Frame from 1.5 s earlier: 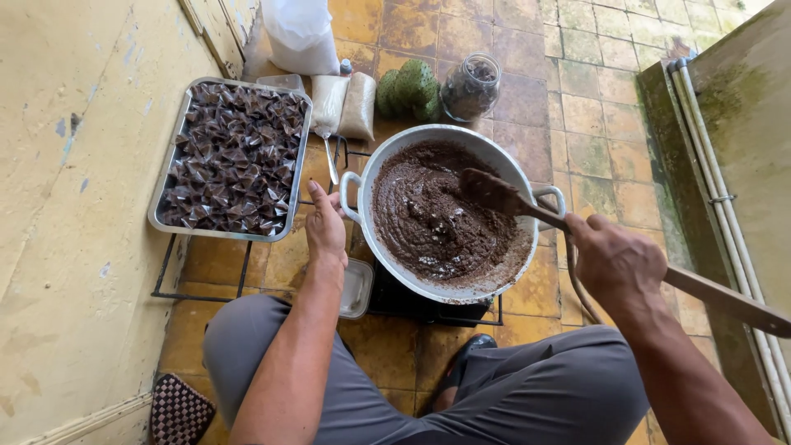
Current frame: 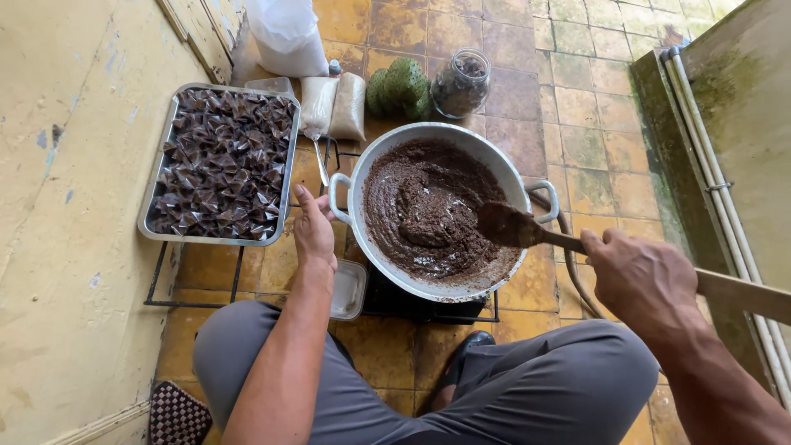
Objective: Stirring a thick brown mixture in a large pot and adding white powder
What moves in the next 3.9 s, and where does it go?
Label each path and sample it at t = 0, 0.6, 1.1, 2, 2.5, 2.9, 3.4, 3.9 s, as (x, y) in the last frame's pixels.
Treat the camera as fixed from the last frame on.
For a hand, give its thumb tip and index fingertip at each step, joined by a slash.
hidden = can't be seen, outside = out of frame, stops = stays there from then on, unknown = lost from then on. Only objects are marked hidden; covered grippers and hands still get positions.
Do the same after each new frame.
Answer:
long wooden spatula: (578, 245) (518, 234) (518, 244) (520, 218) (511, 231) (573, 244) (523, 253) (509, 233)
right hand: (609, 257)/(587, 236) (522, 247)/(521, 239) (546, 253)/(522, 237) (523, 232)/(521, 224) (542, 245)/(518, 223) (588, 259)/(584, 242) (526, 266)/(524, 257) (531, 245)/(517, 233)

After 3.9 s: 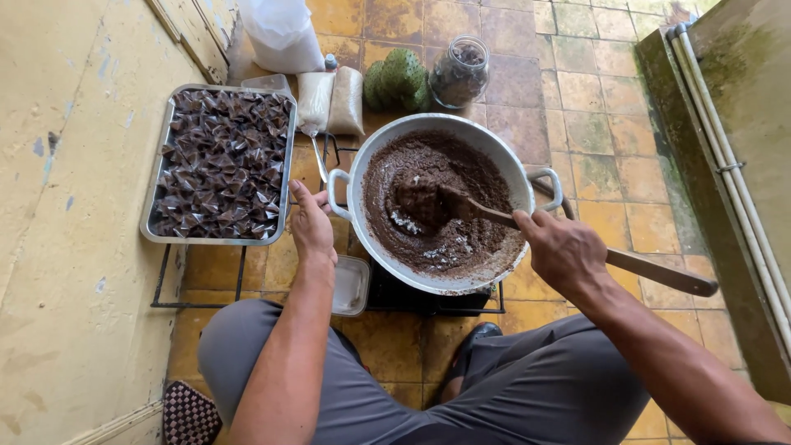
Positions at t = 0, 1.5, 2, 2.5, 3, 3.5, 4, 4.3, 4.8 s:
long wooden spatula: (513, 221) (502, 209) (522, 237) (568, 247) (509, 221) (519, 233) (581, 233) (555, 254) (507, 214)
left hand: (290, 180)/(325, 190) (291, 184)/(326, 192) (292, 184)/(323, 190) (295, 186)/(329, 190) (300, 180)/(329, 194) (295, 182)/(328, 193) (298, 187)/(326, 192) (306, 187)/(332, 213) (298, 181)/(331, 193)
right hand: (535, 233)/(521, 221) (505, 219)/(500, 204) (547, 241)/(528, 230) (578, 258)/(583, 256) (512, 237)/(511, 221) (539, 242)/(524, 227) (600, 242)/(599, 233) (558, 258)/(569, 270) (521, 229)/(515, 215)

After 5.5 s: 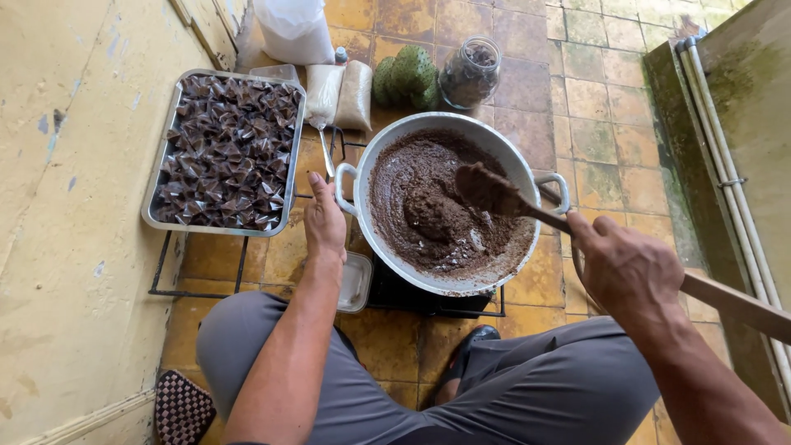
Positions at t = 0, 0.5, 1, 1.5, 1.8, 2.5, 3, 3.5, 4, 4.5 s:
long wooden spatula: (565, 225) (534, 206) (518, 210) (584, 232) (558, 246) (513, 217) (559, 209) (514, 191) (511, 208) (579, 231)
left hand: (310, 179)/(336, 186) (314, 174)/(344, 189) (308, 173)/(338, 185) (317, 176)/(339, 183) (324, 174)/(333, 181) (317, 175)/(338, 187) (319, 177)/(334, 181) (316, 172)/(343, 187) (315, 176)/(340, 187) (326, 181)/(333, 179)
right hand: (580, 235)/(573, 211) (539, 221)/(537, 215) (537, 222)/(527, 208) (590, 237)/(586, 232) (558, 251)/(556, 249) (524, 227)/(516, 215) (568, 214)/(559, 202) (519, 204)/(513, 188) (524, 214)/(510, 202) (587, 238)/(578, 229)

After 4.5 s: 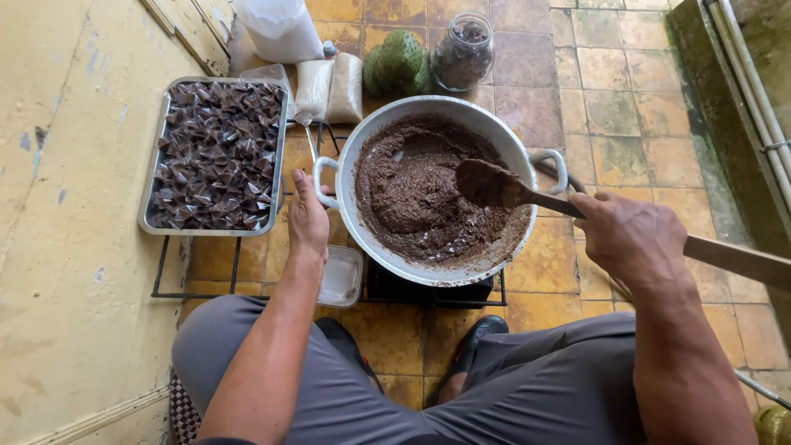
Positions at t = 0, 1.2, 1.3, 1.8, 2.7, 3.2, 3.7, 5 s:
long wooden spatula: (572, 209) (497, 208) (509, 207) (531, 173) (533, 215) (589, 215) (518, 201) (573, 244)
left hand: (292, 174)/(311, 172) (284, 174)/(312, 183) (284, 176)/(313, 179) (283, 171)/(312, 179) (282, 177)/(316, 179) (281, 177)/(319, 179) (269, 170)/(311, 181) (272, 177)/(314, 181)
right hand: (580, 215)/(572, 206) (523, 213)/(500, 196) (532, 207)/(509, 196) (537, 188)/(534, 178) (554, 216)/(529, 202) (615, 218)/(626, 229) (539, 215)/(534, 210) (587, 243)/(599, 257)

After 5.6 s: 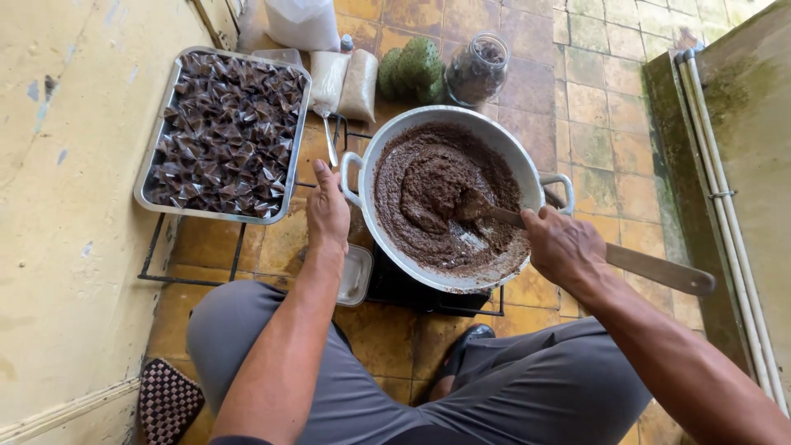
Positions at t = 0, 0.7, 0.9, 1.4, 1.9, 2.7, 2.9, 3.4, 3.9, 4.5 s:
long wooden spatula: (522, 220) (526, 225) (568, 225) (544, 273) (502, 239) (574, 236) (585, 252) (503, 264) (510, 243) (579, 241)
right hand: (538, 234)/(532, 227) (554, 233)/(537, 209) (588, 232)/(576, 220) (549, 284)/(553, 281) (504, 252)/(504, 243) (585, 239)/(583, 250) (598, 260)/(589, 250) (521, 285)/(515, 276) (518, 255)/(520, 267) (596, 252)/(594, 263)

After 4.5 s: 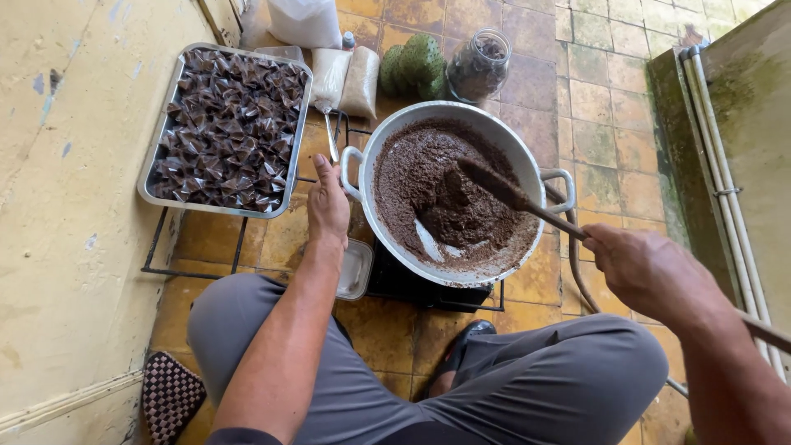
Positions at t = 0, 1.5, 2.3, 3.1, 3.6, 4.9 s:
long wooden spatula: (577, 232) (549, 235) (450, 220) (529, 233) (438, 237) (528, 261)
right hand: (594, 242)/(592, 254) (558, 244)/(554, 251) (469, 248)/(469, 232) (537, 241)/(533, 247) (462, 261)/(449, 238) (566, 281)/(535, 250)

